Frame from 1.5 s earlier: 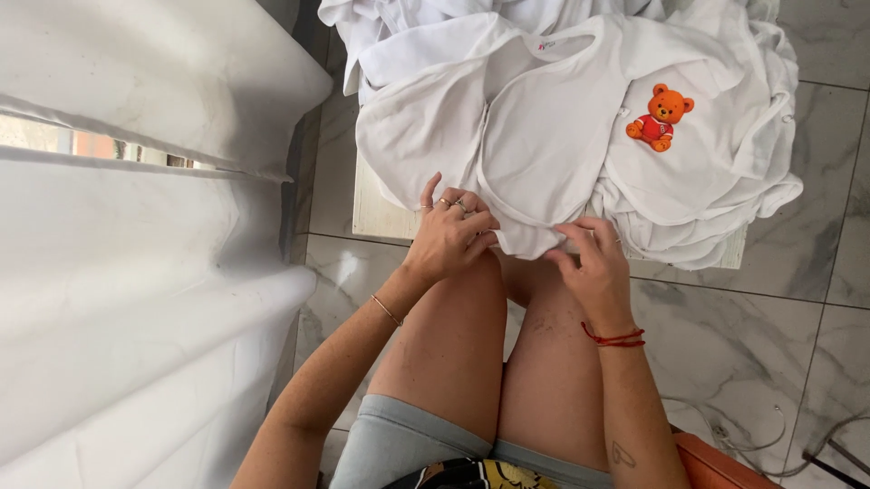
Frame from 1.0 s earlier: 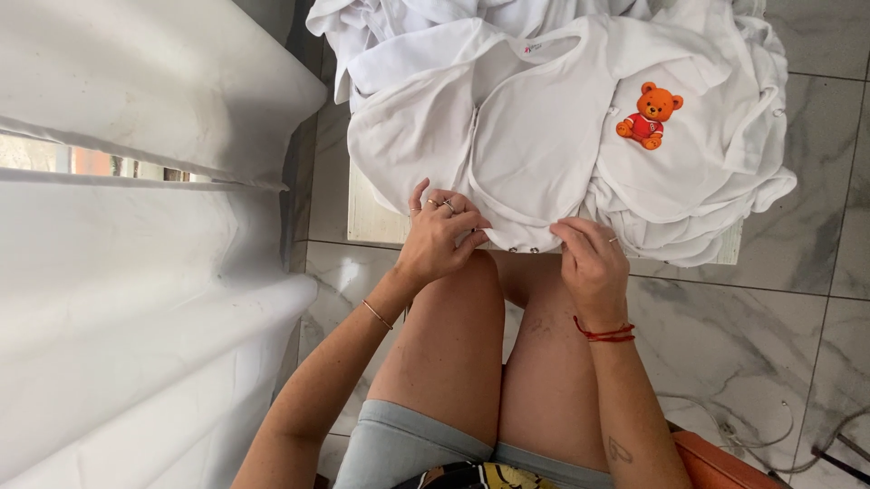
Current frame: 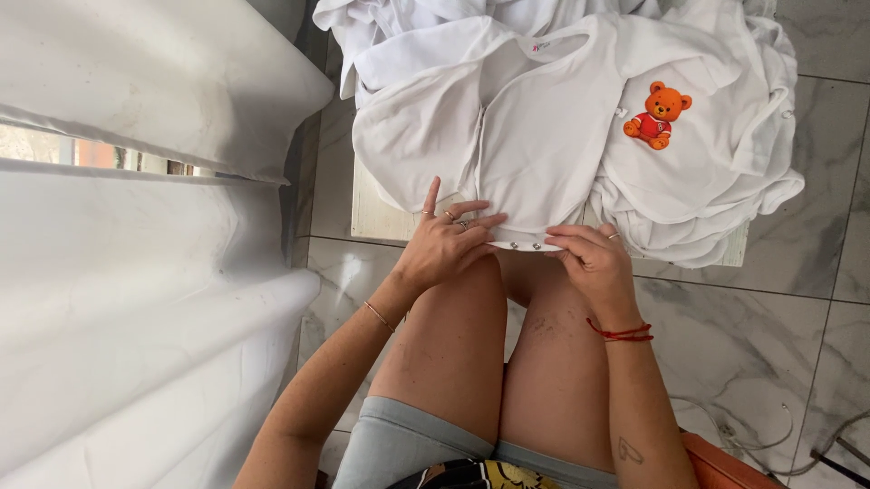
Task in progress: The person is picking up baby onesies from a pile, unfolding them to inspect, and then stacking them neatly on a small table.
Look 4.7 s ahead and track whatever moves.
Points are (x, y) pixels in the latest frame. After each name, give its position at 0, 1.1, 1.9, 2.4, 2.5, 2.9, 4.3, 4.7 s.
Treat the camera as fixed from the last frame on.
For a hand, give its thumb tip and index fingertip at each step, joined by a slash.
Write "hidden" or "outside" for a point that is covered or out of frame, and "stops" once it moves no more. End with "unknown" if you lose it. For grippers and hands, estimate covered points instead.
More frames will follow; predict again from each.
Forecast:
small orange pencil: hidden hidden hidden hidden hidden (607, 210) (527, 224) (546, 221)
left hand: (499, 246)/(487, 241) (500, 237)/(492, 237) (497, 231)/(494, 230) (501, 230)/(499, 228) (505, 227)/(500, 227) (504, 225)/(497, 228) (500, 237)/(495, 235) (502, 228)/(493, 229)
right hand: (546, 246)/(543, 244) (563, 241)/(564, 234) (522, 234)/(527, 228) (525, 238)/(531, 230) (526, 236)/(533, 229) (575, 208)/(595, 184) (514, 223)/(515, 220) (535, 222)/(537, 218)

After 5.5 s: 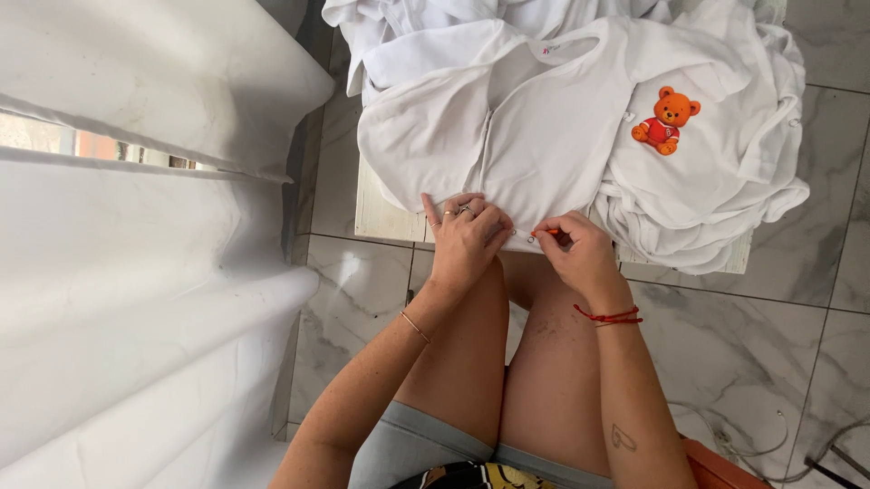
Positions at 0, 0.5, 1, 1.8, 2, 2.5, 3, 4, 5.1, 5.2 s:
white baby onesie: (534, 132) (531, 136) (528, 132) outside outside stops
white onesie with bear print: (692, 132) (692, 132) (692, 132) (692, 132) (692, 132) (705, 131) (786, 187) (563, 120) stops
small orange pencil: (549, 231) (596, 235) hidden hidden hidden outside outside hidden (618, 213) hidden
left hand: (504, 232)/(502, 229) (506, 231)/(502, 223) (496, 102)/(468, 33) outside outside (689, 84)/(681, 29) (664, 180)/(674, 143) (459, 151)/(451, 123) (497, 164)/(499, 170) (496, 166)/(495, 172)
right hand: (538, 233)/(540, 229) (589, 235)/(588, 224) (587, 156)/(588, 163) outside outside outside outside (585, 198)/(603, 191) (609, 197)/(622, 188) (620, 196)/(626, 193)

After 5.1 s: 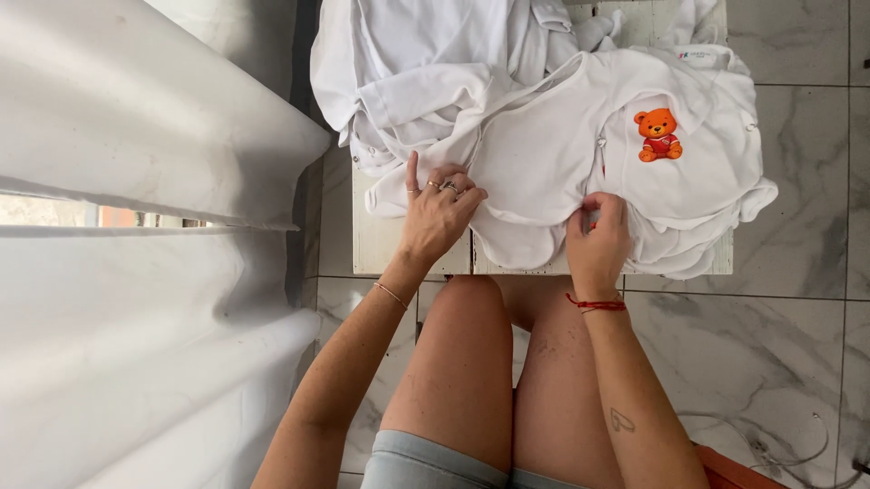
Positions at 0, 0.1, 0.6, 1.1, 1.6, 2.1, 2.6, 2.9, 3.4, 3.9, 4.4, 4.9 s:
small orange pencil: (593, 225) hidden hidden hidden hidden hidden hidden hidden (526, 246) (525, 249) (548, 241) (543, 249)
left hand: (476, 193)/(478, 198) (475, 194)/(475, 200) (487, 210)/(487, 214) (474, 244)/(500, 245) (511, 235)/(499, 236) (513, 260)/(512, 249) (506, 248)/(502, 245) (503, 249)/(501, 248) (501, 255)/(497, 254) (501, 255)/(497, 254) (503, 247)/(497, 246) (505, 249)/(514, 257)
right hand: (583, 212)/(592, 202) (593, 210)/(595, 207) (576, 218)/(583, 203) (572, 257)/(546, 239) (547, 245)/(545, 225) (534, 254)/(534, 248) (536, 249)/(540, 246) (538, 255)/(541, 246) (513, 246)/(515, 241) (510, 249)/(510, 245) (535, 242)/(536, 237) (532, 248)/(531, 244)

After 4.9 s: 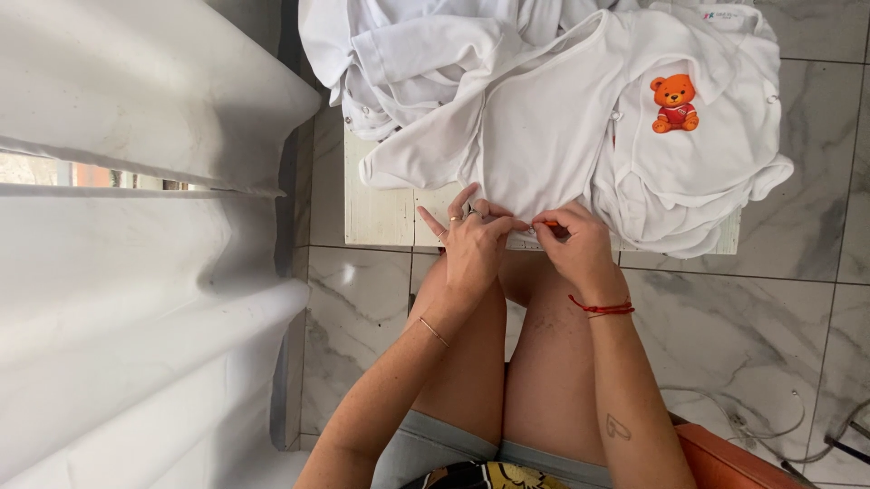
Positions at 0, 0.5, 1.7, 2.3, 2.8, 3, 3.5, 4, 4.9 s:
white onesie with bear print: (537, 125) (537, 131) outside outside stops
white onesie with bear print: (695, 120) (695, 120) (695, 120) (726, 112) (675, 131) (639, 157) (578, 147) (524, 163) (534, 168)
small orange pencil: (548, 224) (630, 124) outside hidden hidden hidden hidden hidden hidden
left hand: (507, 223)/(516, 232) (482, 106)/(484, 35) outside (636, 138)/(604, 119) (557, 123)/(546, 130) (569, 174)/(573, 151) (410, 104)/(417, 108) (355, 153)/(320, 127) (474, 220)/(491, 214)
right hand: (536, 223)/(535, 219) (612, 122)/(619, 114) outside (680, 239)/(690, 221) (697, 177)/(704, 178) (647, 177)/(661, 175) (636, 160)/(634, 163) (571, 158)/(596, 153) (566, 254)/(543, 229)

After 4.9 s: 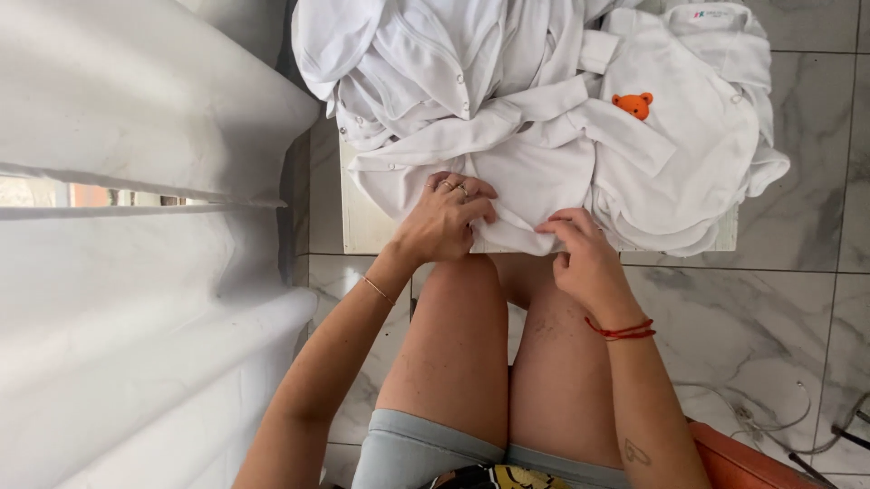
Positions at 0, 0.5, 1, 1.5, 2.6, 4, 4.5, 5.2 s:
small orange pencil: hidden hidden hidden hidden (566, 236) hidden (514, 227) (513, 235)
left hand: (470, 226)/(487, 219) (486, 192)/(484, 178) (482, 219)/(488, 206) (486, 195)/(499, 192) (497, 223)/(500, 203) (490, 233)/(484, 237) (487, 232)/(483, 236) (478, 237)/(484, 241)
right hand: (563, 257)/(539, 232) (542, 224)/(549, 189) (570, 226)/(554, 219) (553, 236)/(535, 229) (528, 220)/(537, 211) (522, 244)/(536, 242) (507, 228)/(509, 224) (504, 237)/(502, 232)

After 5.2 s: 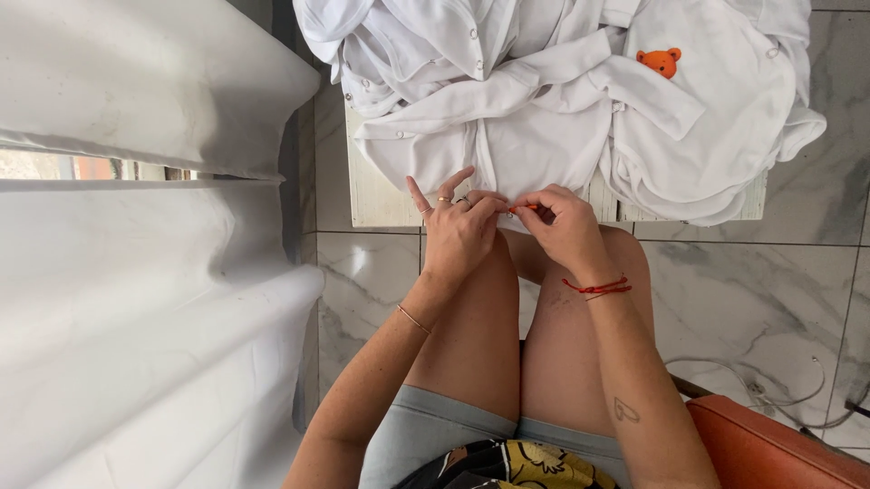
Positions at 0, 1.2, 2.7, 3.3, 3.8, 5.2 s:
white onesie with bear print: (537, 139) (533, 139) outside stops
white onesie with bear print: (710, 84) (710, 84) (716, 83) (692, 104) (605, 134) (586, 150)
small orange pencil: (527, 206) (556, 209) (721, 121) hidden hidden hidden
left hand: (491, 209)/(497, 213) (507, 209)/(508, 210) (658, 83)/(632, 61) (591, 69)/(576, 72) (585, 193)/(577, 168) (486, 150)/(502, 133)
right hand: (518, 209)/(517, 204) (538, 212)/(539, 206) (731, 123)/(727, 118) (730, 142)/(727, 139) (645, 152)/(637, 157) (591, 159)/(595, 157)

